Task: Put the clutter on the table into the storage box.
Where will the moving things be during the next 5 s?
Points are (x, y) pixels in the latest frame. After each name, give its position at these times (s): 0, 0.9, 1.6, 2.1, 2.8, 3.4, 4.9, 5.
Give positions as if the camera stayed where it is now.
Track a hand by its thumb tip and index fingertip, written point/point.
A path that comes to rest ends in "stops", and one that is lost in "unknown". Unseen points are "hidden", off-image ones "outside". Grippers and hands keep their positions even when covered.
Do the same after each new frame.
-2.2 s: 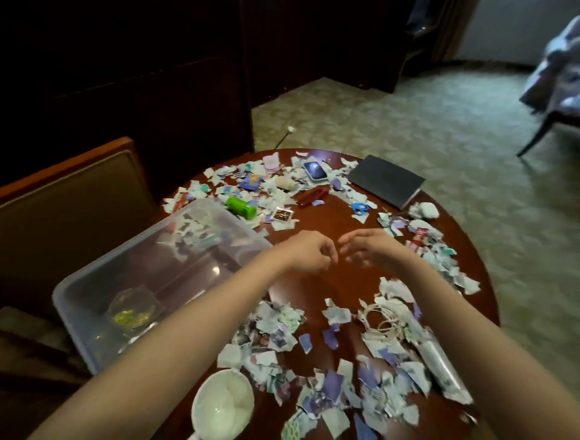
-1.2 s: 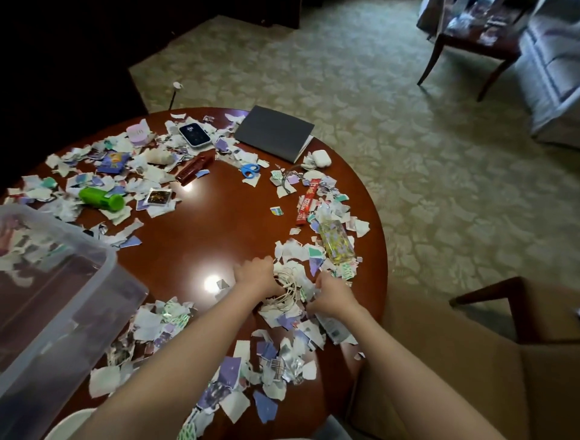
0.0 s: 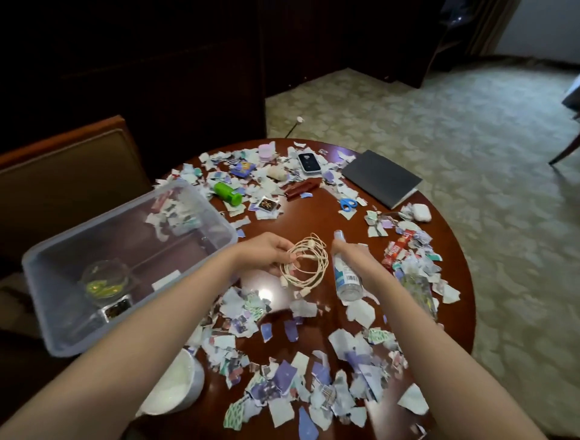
coiled white cable: (307, 263) (290, 261) (213, 228) (84, 247) (111, 267) (105, 265) (103, 269) (103, 269)
clear spray bottle with white and blue label: (345, 272) (323, 270) (258, 234) (163, 238) (160, 292) (151, 298) (156, 282) (156, 282)
left hand: (297, 257)/(303, 261) (286, 272)/(285, 257) (207, 223)/(217, 218) (91, 245)/(94, 244) (88, 253)/(103, 252) (90, 271)/(90, 261) (83, 234)/(106, 233) (94, 232)/(117, 229)
right hand: (328, 251)/(332, 257) (307, 252)/(302, 249) (241, 215)/(240, 212) (141, 231)/(147, 227) (140, 280)/(149, 274) (131, 291)/(145, 277) (154, 258)/(159, 260) (158, 244)/(163, 249)

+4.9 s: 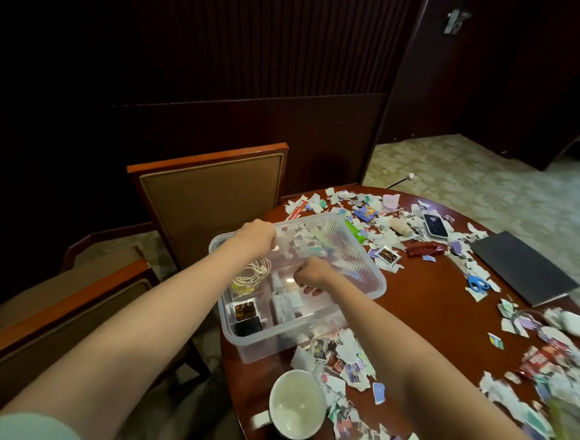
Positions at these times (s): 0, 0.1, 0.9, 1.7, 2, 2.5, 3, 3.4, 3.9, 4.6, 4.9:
yellow patterned spray bottle: (573, 426) (573, 426) (573, 426) (573, 426) (577, 429) (561, 425) (578, 423) (558, 398) (468, 324) (340, 259) (313, 285)
red stick sachet: (542, 359) (542, 359) (542, 359) (542, 359) (542, 359) (553, 355) (563, 362) (546, 323) (452, 263) (304, 248) (277, 269)
left hand: (262, 240)/(272, 243) (271, 241)/(283, 244) (435, 274)/(442, 282) (537, 348)/(532, 353) (553, 362)/(547, 364) (544, 373)/(531, 351) (541, 361)/(530, 348) (517, 324)/(508, 314) (427, 272)/(426, 263) (280, 259)/(283, 256) (250, 273)/(254, 276)
right hand: (298, 278)/(296, 279) (307, 267)/(305, 272) (478, 315)/(470, 314) outside (560, 416)/outside (548, 414)/outside (562, 407)/outside (545, 372)/outside (455, 303)/(468, 304) (329, 246)/(345, 237) (314, 279)/(319, 262)

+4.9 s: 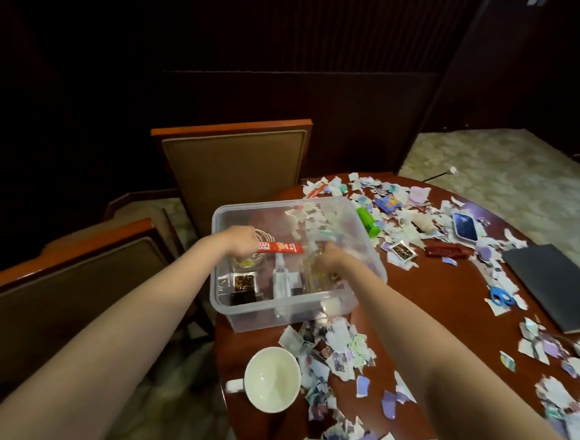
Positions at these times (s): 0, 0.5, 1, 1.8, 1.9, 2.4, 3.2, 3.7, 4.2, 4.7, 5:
yellow patterned spray bottle: (314, 269) (291, 280) stops
red stick sachet: (277, 247) (275, 282) (273, 294) hidden hidden hidden hidden hidden hidden hidden hidden
blue-handled scissors: (499, 295) (499, 295) (499, 295) (499, 295) (499, 295) (499, 295) (499, 295) (499, 295) (506, 296) (477, 307) (465, 309)
left hand: (249, 247)/(253, 250) (244, 272)/(250, 279) (248, 291)/(249, 294) (249, 303)/(255, 304) (251, 305)/(257, 309) (298, 261)/(299, 267) (467, 286)/(474, 296) (511, 305)/(516, 313) (512, 300)/(511, 290) (496, 295)/(485, 286) (495, 302)/(478, 277)
right hand: (315, 263)/(325, 247) (297, 284)/(293, 281) (300, 273)/(307, 276) (296, 300)/(291, 300) (295, 299)/(290, 299) (324, 254)/(322, 258) (519, 305)/(510, 307) outside outside outside outside

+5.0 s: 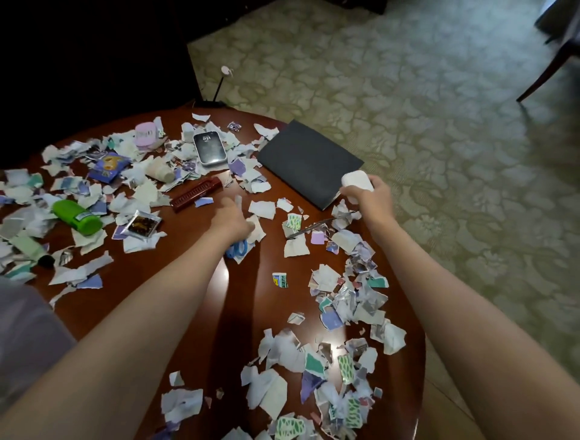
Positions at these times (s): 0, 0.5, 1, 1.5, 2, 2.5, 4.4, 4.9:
blue-handled scissors: (237, 245) (165, 247) outside outside outside outside outside outside
white earbud case with strap: (356, 182) (297, 134) outside outside outside outside outside outside
left hand: (249, 224)/(230, 204) (189, 202)/(185, 216) outside outside outside outside outside outside
right hand: (340, 186)/(355, 176) (273, 144)/(291, 125) outside outside outside outside outside outside

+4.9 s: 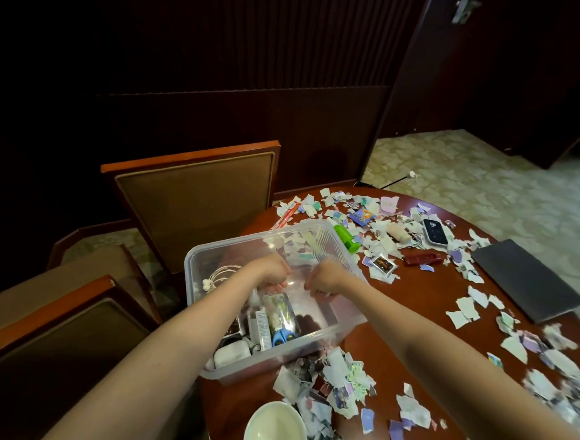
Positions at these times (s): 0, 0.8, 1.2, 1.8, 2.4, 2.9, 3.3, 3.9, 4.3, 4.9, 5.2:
green spray bottle: (346, 239) (346, 239) (346, 239) (347, 245) (346, 246) (339, 206) (315, 257) (308, 326) (303, 314) (299, 309) (299, 309)
small square foil packet: (382, 265) (382, 265) (382, 265) (380, 259) (383, 255) (384, 235) (354, 231) (313, 268) (314, 272) (270, 295) (236, 309)
left hand: (280, 279)/(288, 271) (340, 230)/(346, 233) (347, 210)/(348, 212) (351, 231)/(341, 219) (353, 227)/(339, 208) (353, 183)/(332, 172) (323, 240)/(327, 235) (322, 306)/(313, 300) (306, 289)/(297, 275) (267, 287)/(267, 276) (229, 292)/(235, 291)
right hand: (308, 285)/(307, 287) (388, 247)/(383, 246) (388, 249)/(383, 249) (377, 262)/(389, 256) (376, 258)/(386, 256) (384, 226)/(388, 233) (353, 224)/(357, 230) (322, 270)/(319, 263) (320, 276)/(318, 264) (274, 296)/(271, 296) (254, 299)/(254, 294)

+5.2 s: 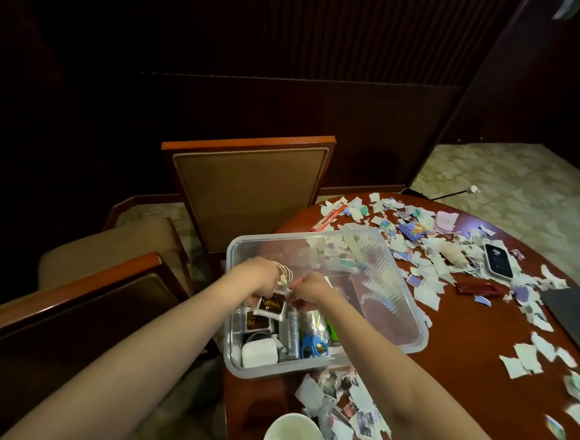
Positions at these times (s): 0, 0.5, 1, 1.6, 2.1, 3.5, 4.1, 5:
small square foil packet: (271, 306) (262, 316) stops
red stick sachet: (330, 217) (330, 217) (330, 217) (330, 217) (338, 210) (352, 197) (338, 285) hidden
pale green tube with black cap: hidden hidden hidden hidden hidden (398, 234) (383, 244) (355, 349)
left hand: (267, 289)/(272, 287) (258, 286)/(261, 282) (312, 234)/(323, 242) (339, 210)/(340, 215) (330, 220)/(327, 217) (337, 200)/(336, 201) (314, 285)/(320, 287) (312, 345)/(323, 349)
right hand: (290, 300)/(292, 295) (282, 284)/(284, 287) (336, 257)/(335, 254) (374, 230)/(372, 229) (363, 246)/(363, 249) (397, 226)/(390, 229) (384, 241)/(379, 248) (360, 337)/(347, 340)

